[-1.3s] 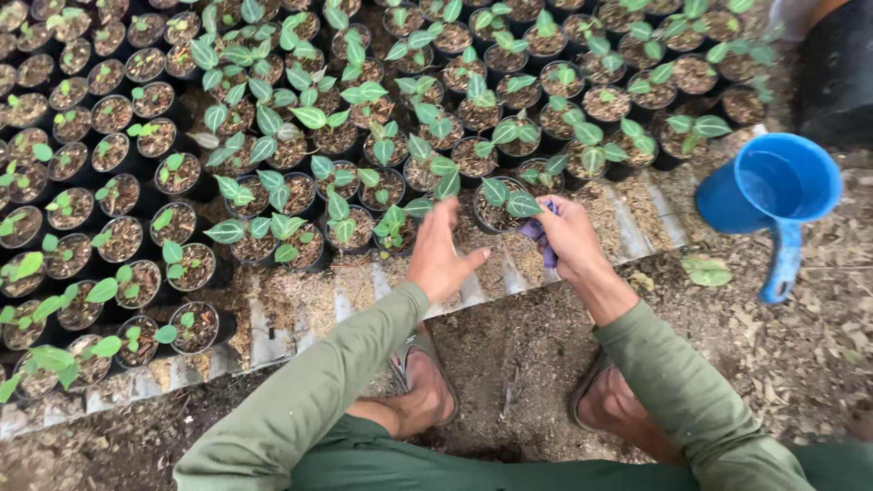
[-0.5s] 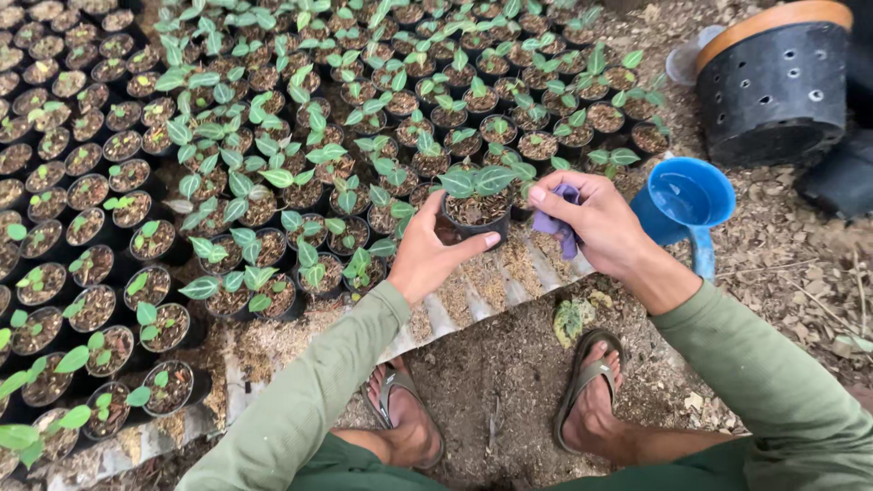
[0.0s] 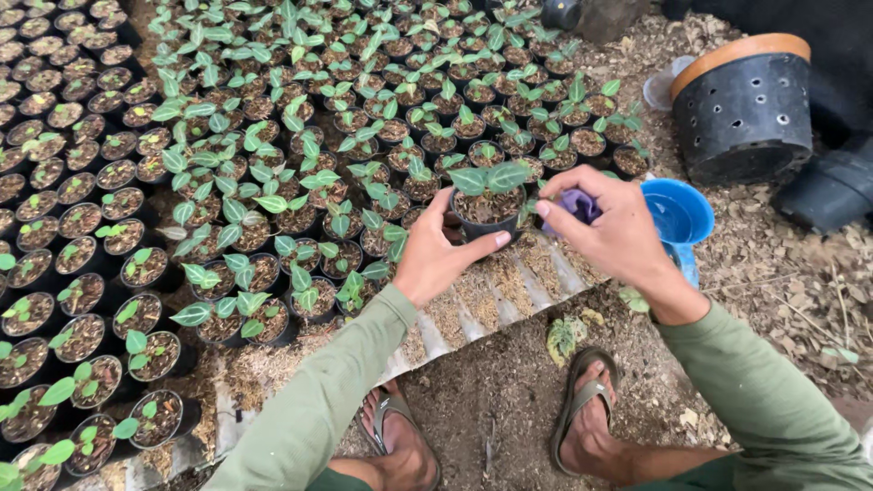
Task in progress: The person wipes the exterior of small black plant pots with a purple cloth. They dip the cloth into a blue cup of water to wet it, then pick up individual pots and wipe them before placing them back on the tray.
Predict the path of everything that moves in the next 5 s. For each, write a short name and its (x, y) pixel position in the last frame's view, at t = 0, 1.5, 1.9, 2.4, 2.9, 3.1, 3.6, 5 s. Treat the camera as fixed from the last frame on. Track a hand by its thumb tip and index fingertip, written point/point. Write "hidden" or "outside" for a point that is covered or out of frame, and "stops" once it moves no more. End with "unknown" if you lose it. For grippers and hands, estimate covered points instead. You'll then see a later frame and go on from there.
small black pot with seedling: (488, 210) (446, 223) (436, 242) (465, 241) stops
purple cloth: (570, 209) (662, 213) (662, 201) (560, 232) (548, 246) (547, 247) (547, 246) (544, 237)
left hand: (504, 239)/(475, 187) (469, 244)/(452, 196) (457, 267)/(437, 218) (483, 271)/(461, 219) (484, 267)/(460, 217) (484, 266)/(458, 218) (480, 265)/(458, 218) (475, 266)/(457, 225)
right hand: (541, 208)/(547, 196) (657, 195)/(651, 191) (654, 190)/(647, 183) (555, 247)/(542, 234) (538, 251)/(524, 240) (539, 246)/(526, 242) (534, 245)/(528, 246) (535, 239)/(535, 239)

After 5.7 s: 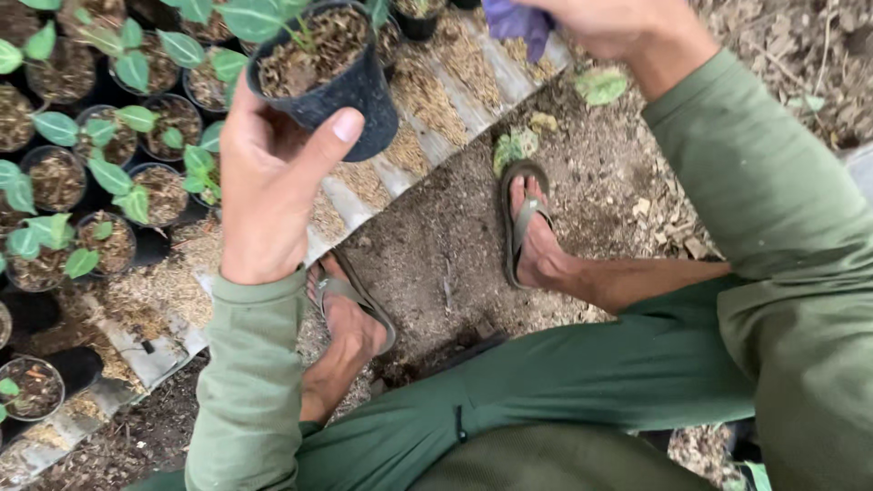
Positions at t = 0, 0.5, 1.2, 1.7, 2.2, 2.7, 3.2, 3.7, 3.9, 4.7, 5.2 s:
small black pot with seedling: (325, 75) (342, 76) (293, 52) (308, 51) (320, 39) (316, 43) (314, 59) (297, 89) (195, 224) (127, 217) (231, 73)
purple cloth: hidden hidden (523, 12) outside (403, 53) (378, 74) (420, 38) (358, 118) (396, 253) (345, 356) (341, 65)
left hand: (354, 119)/(312, 49) (372, 124)/(329, 49) (330, 108)/(271, 17) (340, 103)/(275, 12) (339, 78)/(309, 41) (344, 88)/(317, 52) (335, 108)/(298, 37) (326, 151)/(280, 56) (283, 356)/(183, 173) (285, 374)/(168, 231) (264, 141)/(182, 31)

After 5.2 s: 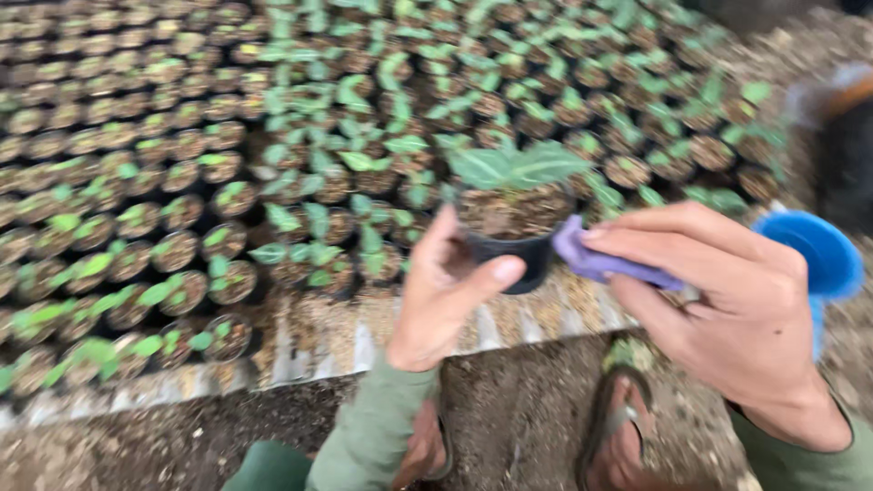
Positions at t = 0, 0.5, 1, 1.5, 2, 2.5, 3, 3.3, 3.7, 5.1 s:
small black pot with seedling: (513, 229) (478, 212) (475, 217) (448, 213) (476, 225) (503, 237) (501, 239) (505, 236) (524, 237) (503, 233)
purple cloth: (600, 258) (557, 218) (517, 256) (503, 281) (521, 274) (565, 268) (576, 257) (583, 250) (558, 285) (580, 265)
left hand: (513, 268)/(496, 201) (481, 246)/(469, 187) (487, 244)/(468, 211) (448, 234)/(446, 193) (467, 246)/(475, 211) (498, 263)/(499, 219) (497, 265)/(497, 217) (486, 267)/(492, 217) (525, 278)/(496, 216) (500, 276)/(459, 199)
right hand: (605, 270)/(594, 229) (557, 221)/(556, 193) (515, 251)/(517, 227) (509, 293)/(496, 277) (519, 286)/(516, 275) (551, 266)/(563, 244) (561, 253)/(574, 234) (562, 247)/(576, 231) (546, 286)/(547, 269) (560, 262)/(566, 246)

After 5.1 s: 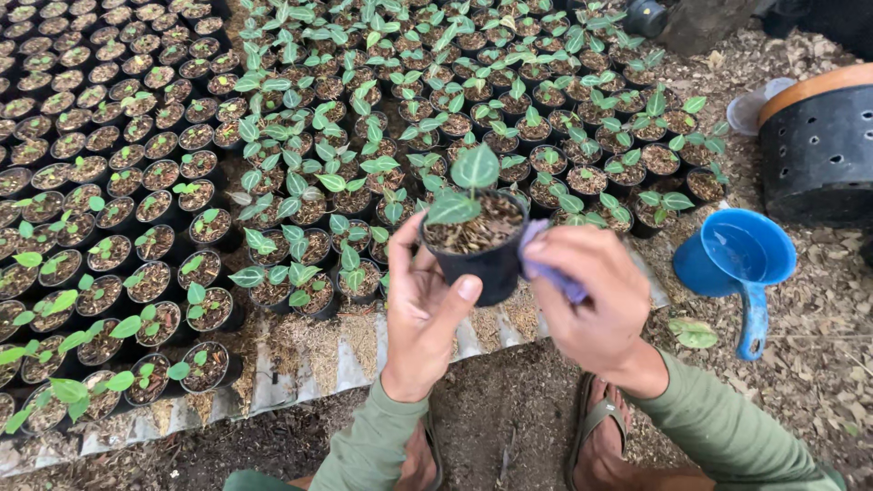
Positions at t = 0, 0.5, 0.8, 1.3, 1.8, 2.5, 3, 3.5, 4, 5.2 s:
small black pot with seedling: (476, 240) (470, 240) (476, 237) (469, 243) (472, 235) (428, 227) (446, 226) (496, 243) (508, 242) (465, 234)
purple cloth: (548, 265) (546, 258) (509, 272) (549, 250) (502, 288) (496, 277) (514, 281) (568, 250) (531, 288) (511, 270)
left hand: (476, 280)/(433, 211) (467, 278)/(428, 210) (476, 278)/(430, 209) (461, 276)/(433, 208) (483, 271)/(423, 207) (421, 262)/(392, 205) (451, 261)/(402, 199) (488, 293)/(453, 204) (510, 288)/(453, 220) (471, 277)/(415, 206)
right hand: (530, 264)/(534, 247) (544, 260)/(526, 247) (534, 283)/(512, 267) (551, 240)/(532, 223) (516, 289)/(501, 269) (522, 274)/(505, 269) (528, 291)/(513, 283) (560, 247)/(566, 233) (521, 293)/(513, 272) (526, 275)/(512, 268)

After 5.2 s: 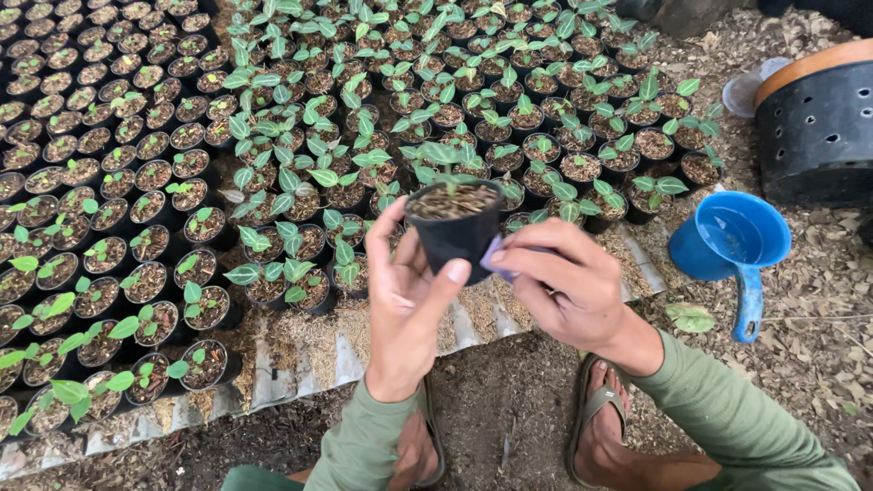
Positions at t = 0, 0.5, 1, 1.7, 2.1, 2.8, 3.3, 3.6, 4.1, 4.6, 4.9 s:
small black pot with seedling: (456, 224) (469, 226) (460, 218) (466, 224) (474, 232) (477, 234) (475, 235) (441, 216) (482, 235) (489, 228) (465, 214)
purple cloth: (502, 259) (534, 237) (502, 263) (534, 269) (547, 247) (528, 265) (529, 254) (483, 299) (551, 257) (541, 258) (522, 300)
left hand: (462, 267)/(404, 197) (474, 272)/(430, 198) (463, 259)/(413, 201) (471, 264)/(420, 201) (477, 273)/(429, 205) (496, 271)/(432, 216) (467, 270)/(428, 201) (437, 252)/(394, 192) (459, 276)/(436, 197) (490, 273)/(442, 203) (465, 259)/(414, 193)
right hand: (517, 264)/(502, 256) (536, 234)/(531, 223) (516, 281)/(496, 275) (534, 273)/(518, 258) (540, 241)/(534, 228) (526, 260)/(518, 246) (523, 257)/(519, 247) (500, 319)/(480, 304) (539, 251)/(543, 235) (532, 263)/(524, 248) (528, 307)/(510, 292)

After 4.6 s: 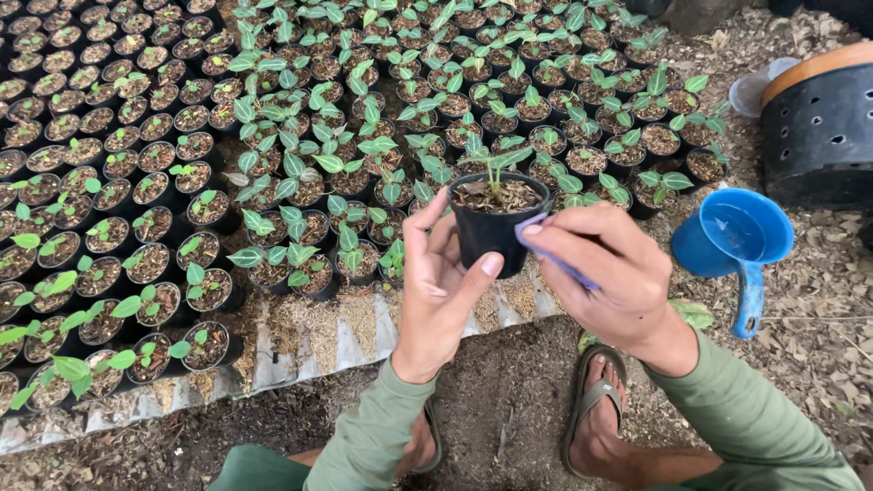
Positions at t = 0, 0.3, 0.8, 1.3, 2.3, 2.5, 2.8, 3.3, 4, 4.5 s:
small black pot with seedling: (496, 215) (473, 200) (505, 221) (467, 203) (500, 223) (491, 227) (499, 222) (495, 222) (508, 229) (498, 217)
purple cloth: (548, 245) (528, 287) (567, 248) (503, 267) (561, 250) (575, 233) (576, 241) (568, 238) (565, 240) (562, 246)
left hand: (496, 260)/(449, 189) (472, 246)/(422, 179) (492, 257)/(454, 185) (462, 238)/(412, 175) (489, 263)/(458, 184) (474, 263)/(457, 186) (488, 262)/(456, 182) (497, 264)/(442, 187) (507, 270)/(460, 189) (503, 256)/(462, 192)
right hand: (539, 251)/(532, 235) (533, 294)/(516, 278) (552, 245)/(554, 228) (515, 284)/(498, 272) (552, 247)/(555, 230) (562, 222)/(568, 208) (560, 230)/(564, 215) (555, 229)/(560, 216) (556, 201)/(538, 187) (537, 210)/(533, 220)

